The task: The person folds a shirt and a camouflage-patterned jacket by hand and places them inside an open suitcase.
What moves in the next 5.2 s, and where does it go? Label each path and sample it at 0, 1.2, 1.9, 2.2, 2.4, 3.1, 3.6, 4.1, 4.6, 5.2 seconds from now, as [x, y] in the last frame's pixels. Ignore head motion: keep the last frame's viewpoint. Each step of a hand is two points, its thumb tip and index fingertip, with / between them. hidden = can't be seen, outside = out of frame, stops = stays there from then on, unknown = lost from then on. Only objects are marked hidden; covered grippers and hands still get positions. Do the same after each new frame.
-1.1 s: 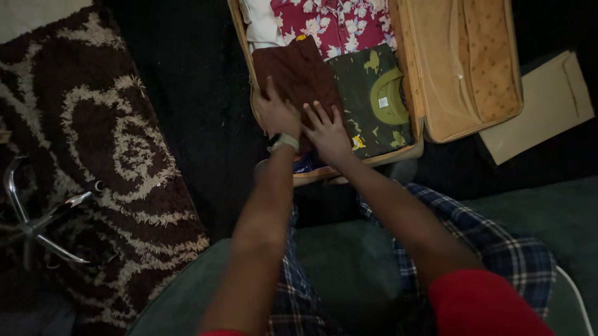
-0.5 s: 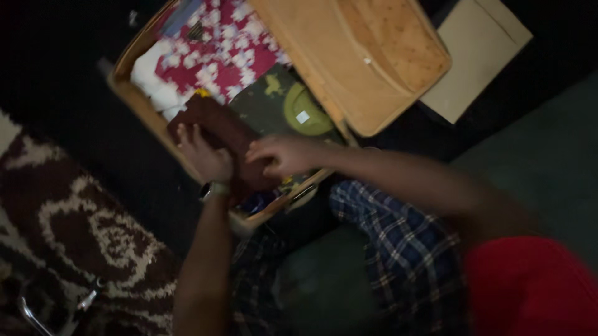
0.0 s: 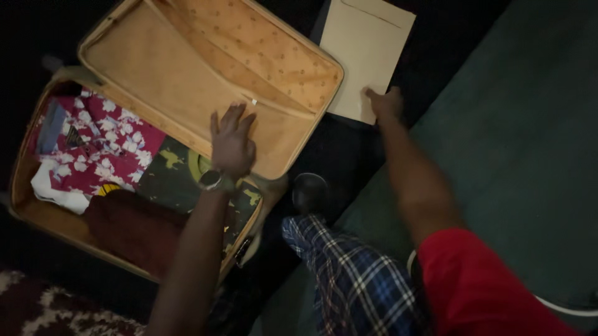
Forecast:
large tan envelope: [364, 58] [308, 61] [209, 92] [181, 105] stops
black folder with round emblem: [360, 65] [360, 65] [360, 65] [360, 65] [360, 65] [360, 65] [420, 37] [312, 58] [221, 75] [210, 80]
tan suitcase with mesh lid pocket: [173, 135] [193, 167] [210, 162] [202, 159] [198, 164] [186, 165] [196, 160] [197, 167] [194, 171] [198, 157]
left hand: [248, 138]/[254, 111] [282, 142]/[263, 141] [275, 153]/[261, 148] [269, 149]/[256, 144] [265, 149]/[251, 145] [261, 136]/[244, 139] [270, 138]/[254, 136] [271, 147]/[257, 142] [270, 152]/[257, 146] [260, 150]/[247, 147]
right hand: [366, 88]/[388, 87] [342, 43]/[348, 5] [243, 91]/[239, 65] [313, 38]/[318, 32] [403, 44]/[409, 40] [352, 98]/[368, 103] [462, 6]/outside unknown

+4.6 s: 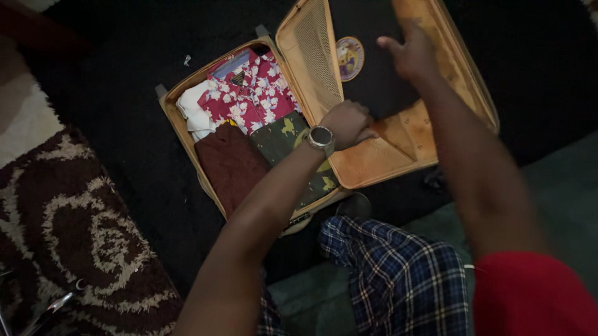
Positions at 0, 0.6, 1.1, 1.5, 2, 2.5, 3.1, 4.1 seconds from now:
dark sunglasses: [435, 179] [435, 179] [420, 146] [463, 127] [371, 111] [361, 162] [361, 162] hidden
tan suitcase with mesh lid pocket: [313, 117] [318, 108] [334, 86] [330, 101] [316, 123] [320, 127] [324, 125] [331, 120]
left hand: [377, 137]/[364, 127] [369, 131]/[354, 124] [375, 100]/[357, 94] [380, 111]/[361, 105] [378, 136]/[366, 125] [376, 144]/[362, 132] [378, 145]/[363, 132] [386, 148]/[379, 142]
right hand: [381, 40]/[395, 19] [455, 65]/[472, 48] [401, 149]/[426, 135] [466, 122]/[469, 116] [382, 132]/[373, 118] [381, 137]/[382, 125] [392, 56]/[410, 36] [398, 59]/[415, 3]

